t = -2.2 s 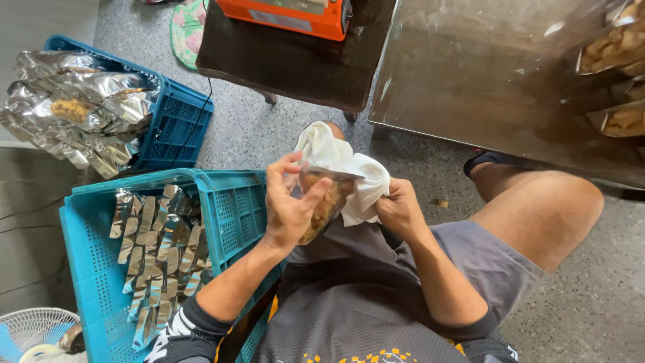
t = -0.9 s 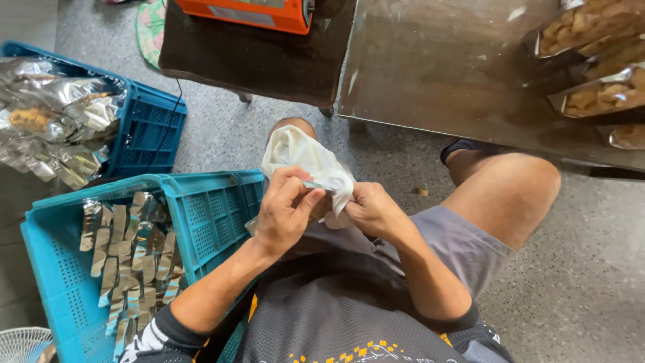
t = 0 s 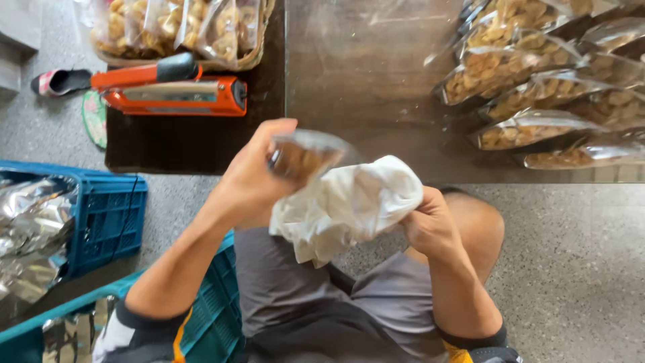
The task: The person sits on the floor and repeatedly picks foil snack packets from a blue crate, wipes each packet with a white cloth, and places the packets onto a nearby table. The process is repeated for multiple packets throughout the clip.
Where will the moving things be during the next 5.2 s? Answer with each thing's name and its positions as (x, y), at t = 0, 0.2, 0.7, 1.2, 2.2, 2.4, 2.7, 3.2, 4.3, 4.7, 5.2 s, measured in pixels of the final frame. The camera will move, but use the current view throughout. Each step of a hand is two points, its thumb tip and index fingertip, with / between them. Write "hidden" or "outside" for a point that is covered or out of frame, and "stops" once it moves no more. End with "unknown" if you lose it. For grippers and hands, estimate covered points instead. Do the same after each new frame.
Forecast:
white cloth: (348, 207) (386, 186) (402, 193) (377, 205) (259, 310) (274, 311) (225, 338) (240, 320) (310, 297) (272, 309) (288, 302)
foil snack packet: (307, 159) (377, 47) (416, 5) outside hidden hidden hidden hidden hidden hidden hidden
foil snack packet: hidden hidden hidden hidden (94, 349) (108, 351) outside outside (223, 345) (227, 351) (244, 321)
left hand: (308, 179)/(294, 136) (383, 68)/(364, 22) unknown
right hand: (386, 201)/(376, 191) (410, 183)/(404, 164) (429, 196)/(421, 175) (402, 211)/(391, 188) (269, 334)/(253, 289) (276, 339)/(260, 290) outside/(224, 325) (225, 349)/(209, 324) (319, 296)/(307, 267) (256, 314)/(247, 302) (293, 293)/(282, 285)

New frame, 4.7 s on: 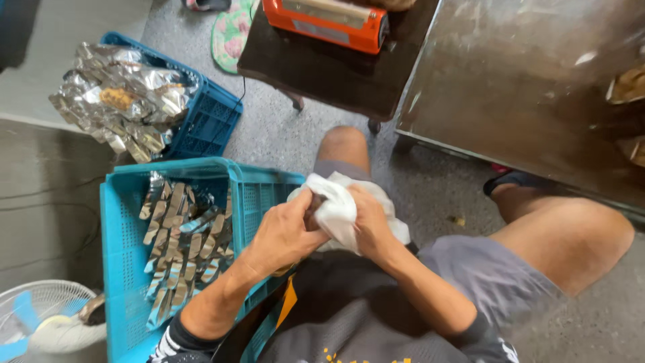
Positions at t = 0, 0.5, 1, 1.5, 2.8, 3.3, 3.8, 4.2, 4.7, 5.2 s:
white cloth: (348, 210) (363, 210) (360, 213) (339, 198) (411, 199) (478, 191) (464, 201) (425, 196) (304, 237) (306, 246)
foil snack packet: (314, 214) (326, 204) (330, 207) (352, 207) (366, 166) outside hidden hidden hidden hidden
foil snack packet: hidden hidden hidden hidden hidden hidden hidden hidden (169, 218) (185, 232)
left hand: (332, 225)/(320, 198) (317, 181)/(311, 185) (341, 183)/(336, 171) (366, 197)/(357, 192) (358, 167)/(376, 140) outside outside (376, 219)/(381, 222) (185, 235)/(185, 225) (183, 266)/(190, 252)
right hand: (333, 208)/(327, 195) (372, 203)/(363, 194) (355, 229)/(356, 210) (372, 198)/(373, 191) (446, 184)/(429, 172) (521, 194)/(496, 183) (505, 209)/(484, 192) (435, 191)/(448, 159) (305, 256)/(299, 199) (295, 284)/(275, 242)

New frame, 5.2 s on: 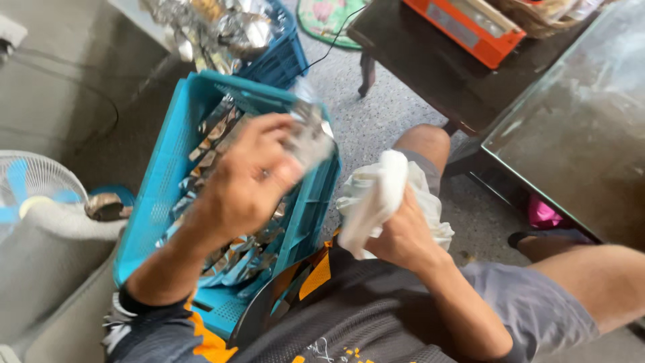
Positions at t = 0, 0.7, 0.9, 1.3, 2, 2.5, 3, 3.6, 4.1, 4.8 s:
white cloth: (388, 202) (450, 200) (431, 192) (428, 220) (439, 210) (447, 214) (449, 213) (443, 207) (443, 205) (448, 197)
foil snack packet: (305, 136) (416, 190) (398, 204) (411, 188) (412, 196) (431, 186) (430, 192) (432, 200) (435, 195) (429, 197)
left hand: (292, 169)/(299, 159) (396, 223)/(406, 219) (403, 218)/(411, 217) (392, 198)/(405, 157) (423, 224)/(425, 177) (448, 196)/(431, 163) (445, 175)/(432, 178) (465, 194)/(447, 193) (467, 186)/(455, 185) (415, 215)/(422, 179)
right hand: (358, 237)/(362, 187) (399, 207)/(425, 172) (391, 211)/(414, 184) (405, 234)/(421, 192) (435, 208)/(439, 191) (449, 210)/(451, 200) (441, 229)/(438, 218) (460, 215)/(449, 209) (454, 203)/(446, 198) (465, 213)/(459, 198)

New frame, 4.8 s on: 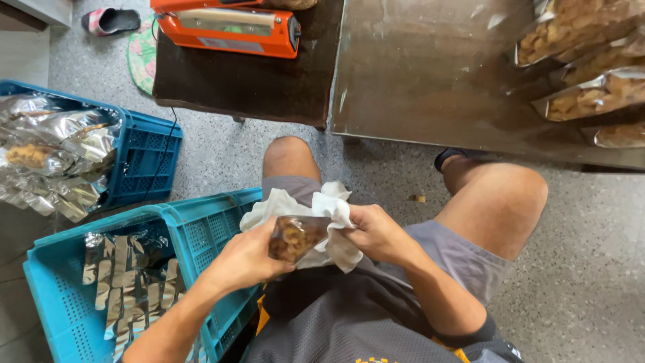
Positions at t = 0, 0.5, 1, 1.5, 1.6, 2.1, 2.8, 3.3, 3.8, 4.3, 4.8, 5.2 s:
white cloth: (317, 224) (363, 208) (399, 191) (347, 221) (325, 242) (260, 276) (278, 257) (289, 237) (326, 227) (323, 240) (325, 220) (354, 227)
foil snack packet: (299, 238) outside hidden hidden hidden hidden hidden hidden hidden hidden hidden hidden
foil snack packet: hidden hidden hidden hidden hidden (175, 271) (194, 312) (258, 292) (288, 264) (288, 234) (306, 246) (321, 227)
left hand: (291, 267)/(285, 223) (464, 16)/outside unknown
right hand: (340, 229)/(329, 217) (401, 207)/(389, 190) (412, 222)/(408, 173) (342, 223)/(344, 165) (326, 234)/(326, 178) (272, 302)/(254, 235) (251, 282)/(241, 240) (287, 264)/(271, 246) (316, 250)/(307, 216) (299, 262)/(295, 240) (334, 232)/(332, 213) (363, 214)/(353, 217)

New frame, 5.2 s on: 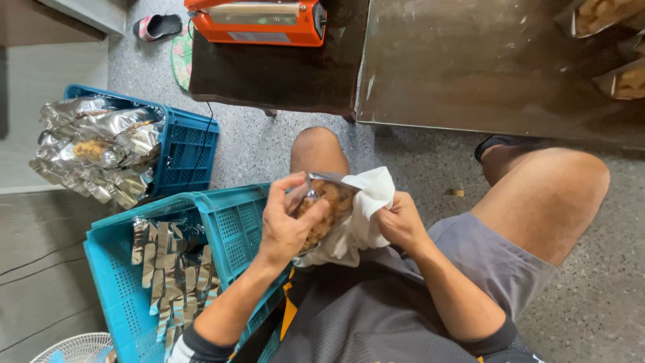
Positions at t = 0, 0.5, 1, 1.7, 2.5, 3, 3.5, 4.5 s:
white cloth: (361, 214) (353, 216) (350, 210) (351, 207) (355, 211) (364, 207) (314, 228) (286, 237)
foil snack packet: (322, 210) (318, 209) (335, 212) (323, 215) (559, 64) (612, 46) stops
left hand: (326, 203)/(307, 178) (324, 180)/(327, 180) (348, 206)/(337, 202) (335, 221)/(310, 185) (530, 83)/(536, 35) (548, 66)/(539, 33) (203, 211)/(204, 210) (143, 295)/(143, 294)
right hand: (371, 202)/(361, 203) (357, 219)/(352, 211) (357, 203)/(358, 200) (371, 210)/(355, 199) (375, 208)/(372, 190) (377, 223)/(365, 205) (348, 261)/(326, 223) (306, 259)/(276, 234)

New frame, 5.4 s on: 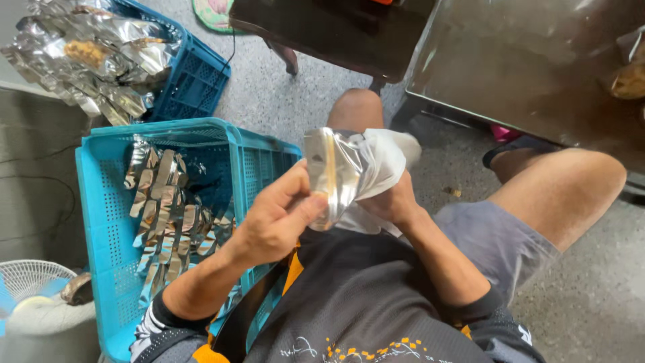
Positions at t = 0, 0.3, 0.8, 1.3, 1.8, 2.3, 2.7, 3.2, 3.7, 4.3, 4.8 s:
white cloth: (381, 169) (371, 186) (369, 164) (378, 167) (386, 178) (384, 185) (359, 179) (372, 186) (372, 189) (410, 192) (406, 188)
foil snack packet: (336, 176) (339, 171) (350, 185) (354, 164) (365, 162) (372, 175) (374, 180) (370, 177) (385, 107) outside outside
left hand: (320, 206)/(316, 210) (327, 190)/(316, 130) (358, 202)/(344, 153) (367, 195)/(355, 147) (380, 165)/(363, 168) (388, 167)/(373, 172) (392, 160)/(386, 159) (375, 169)/(364, 153) (378, 142)/(380, 113) (624, 110)/(639, 59) (454, 151)/(438, 172)
right hand: (341, 193)/(347, 158) (361, 219)/(350, 173) (370, 174)/(372, 157) (382, 161)/(379, 151) (391, 186)/(383, 172) (395, 189)/(390, 182) (393, 169)/(400, 179) (389, 177)/(382, 179) (400, 193)/(397, 161) (417, 207)/(406, 201) (434, 229)/(416, 191)

